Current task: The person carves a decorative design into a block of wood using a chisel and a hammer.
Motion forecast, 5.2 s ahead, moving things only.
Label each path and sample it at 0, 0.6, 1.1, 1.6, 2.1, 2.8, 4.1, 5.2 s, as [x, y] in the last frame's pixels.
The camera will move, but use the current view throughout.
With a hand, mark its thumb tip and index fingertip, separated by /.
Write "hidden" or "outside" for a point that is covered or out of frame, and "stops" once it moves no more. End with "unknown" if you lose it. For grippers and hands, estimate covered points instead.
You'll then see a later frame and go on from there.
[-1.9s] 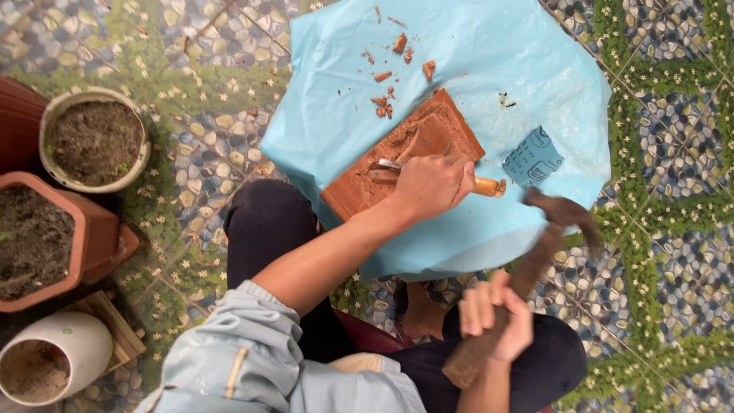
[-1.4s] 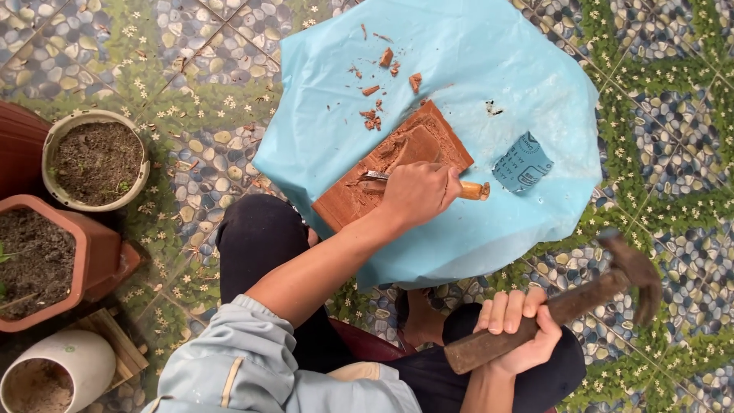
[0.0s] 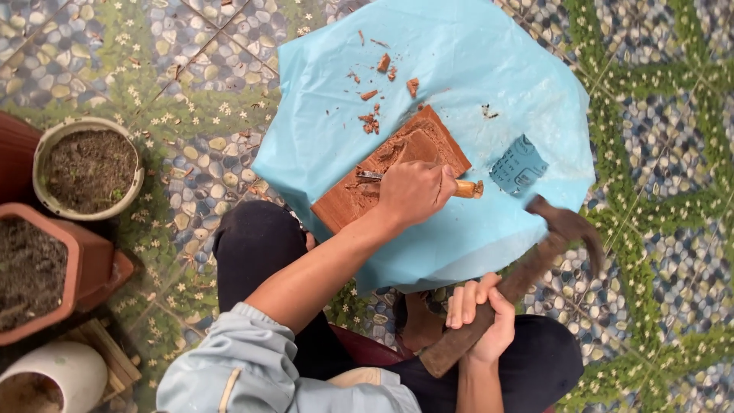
claw hammer with dark wooden handle: [524, 276] [496, 264] [569, 298] [517, 271] [554, 287] [489, 265] [564, 306] [486, 271]
left hand: [450, 168]/[429, 192] [453, 168]/[430, 191] [452, 166]/[429, 189] [459, 174]/[439, 192] [456, 174]/[434, 194] [443, 162]/[422, 186] [463, 181]/[434, 200] [457, 168]/[431, 192]
right hand: [488, 288]/[479, 304] [467, 284]/[459, 298] [513, 300]/[498, 308] [487, 284]/[478, 297] [517, 296]/[503, 307] [463, 285]/[457, 299] [522, 309]/[506, 318] [458, 290]/[452, 304]

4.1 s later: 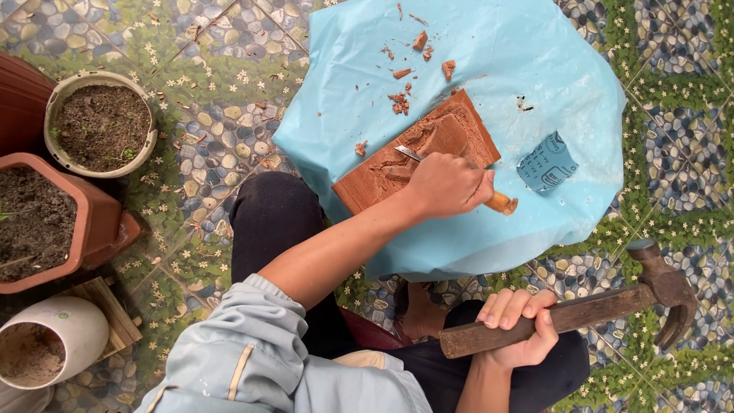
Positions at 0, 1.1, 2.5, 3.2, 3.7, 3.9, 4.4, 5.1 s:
claw hammer with dark wooden handle: [587, 311] [507, 268] [556, 294] [551, 289] [569, 301] [515, 274] [540, 291] [514, 286]
chisel with orange wooden handle: [456, 178] [445, 164] [450, 175] [452, 180] [448, 177] [447, 176] [429, 176] [435, 173]
left hand: [489, 175]/[455, 193] [485, 160]/[454, 183] [483, 165]/[451, 192] [488, 173]/[454, 196] [482, 170]/[449, 194] [479, 170]/[450, 193] [463, 165]/[438, 193] [466, 160]/[439, 186]
right hand: [542, 310]/[524, 317] [476, 286]/[469, 299] [518, 301]/[504, 311] [518, 295]/[505, 307] [528, 300]/[511, 309] [489, 290]/[479, 303] [506, 293]/[492, 303] [485, 293]/[474, 306]

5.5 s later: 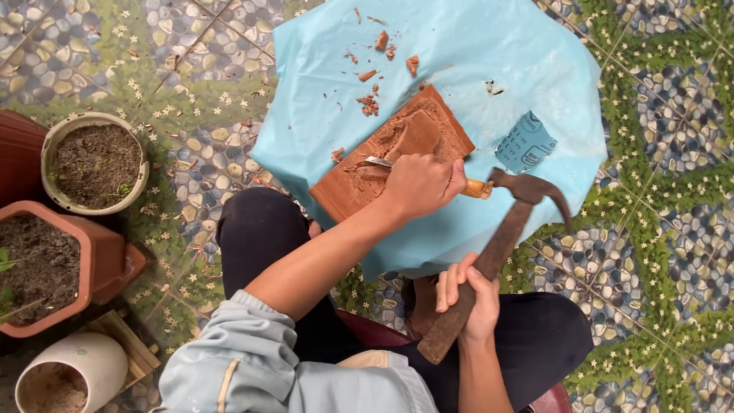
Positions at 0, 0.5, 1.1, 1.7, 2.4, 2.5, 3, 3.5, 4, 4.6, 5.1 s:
claw hammer with dark wooden handle: [495, 252] [515, 265] [511, 266] [527, 268] [525, 266] [539, 271] [492, 259] [508, 263] [561, 277] [549, 272] [543, 271]
chisel with orange wooden handle: [429, 176] [427, 170] [429, 171] [416, 163] [415, 163] [418, 162] [418, 165] [419, 165] [425, 182] [418, 177] [420, 172]
left hand: [459, 166]/[430, 189] [460, 159]/[430, 186] [462, 160]/[434, 183] [452, 156]/[430, 179] [450, 153]/[430, 175] [452, 157]/[430, 176] [450, 153]/[421, 179] [453, 155]/[424, 182] [459, 175]/[428, 198] [448, 165]/[429, 188] [472, 181]/[433, 179]
right hand: [468, 269]/[460, 284] [485, 277]/[475, 291] [485, 278]/[478, 291] [496, 276]/[485, 288] [498, 278]/[486, 291] [503, 277]/[491, 289] [470, 275]/[463, 289] [478, 275]/[470, 286] [522, 285]/[511, 294] [511, 283]/[501, 294] [506, 281]/[497, 292]

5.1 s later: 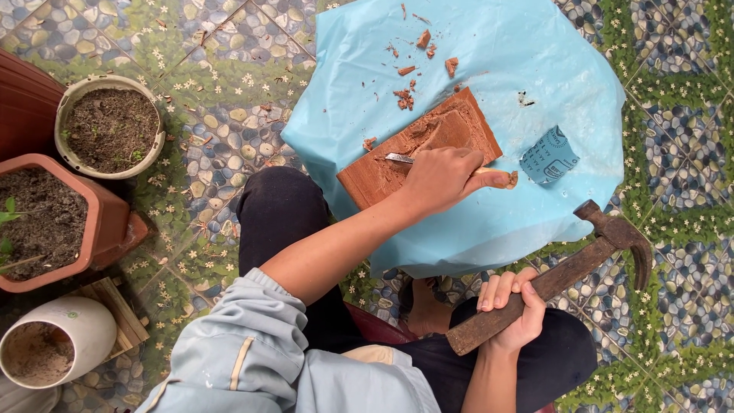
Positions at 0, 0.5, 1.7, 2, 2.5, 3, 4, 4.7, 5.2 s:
claw hammer with dark wooden handle: [562, 276] [554, 276] [554, 278] [519, 267] [517, 256] [602, 294] [543, 262] [525, 257] [549, 269]
chisel with orange wooden handle: [451, 169] [448, 168] [443, 170] [438, 172] [441, 167] [437, 164] [434, 164] [430, 161] [438, 165]
left hand: [503, 182]/[462, 177] [490, 162]/[460, 178] [473, 158]/[445, 184] [469, 161]/[443, 186] [469, 156]/[442, 184] [468, 154]/[443, 182] [461, 152]/[438, 181] [460, 150]/[436, 178] [469, 157]/[441, 183]
right hand: [524, 283]/[514, 293] [515, 284]/[506, 294] [522, 285]/[510, 294] [496, 276]/[488, 287] [487, 274]/[481, 289] [559, 289]/[545, 296] [500, 269]/[492, 284] [493, 270]/[484, 287] [522, 276]/[507, 291]

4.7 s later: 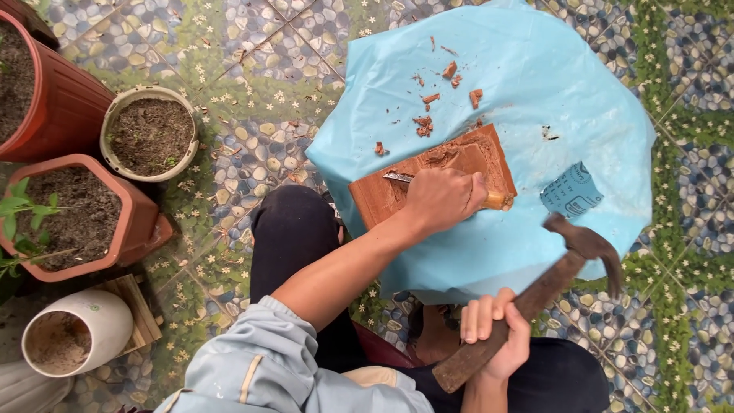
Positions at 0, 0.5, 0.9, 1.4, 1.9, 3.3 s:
claw hammer with dark wooden handle: [540, 294] [565, 309] [579, 322] [577, 320] [539, 304] [588, 348]
left hand: [478, 179]/[453, 205] [487, 186]/[457, 210] [488, 183]/[458, 209] [490, 192]/[460, 216] [489, 188]/[458, 211] [484, 183]/[456, 209]
right hand: [506, 304]/[495, 321] [536, 313]/[520, 328] [556, 326]/[538, 334] [555, 325]/[536, 331] [514, 318]/[502, 331] [551, 336]/[532, 340]

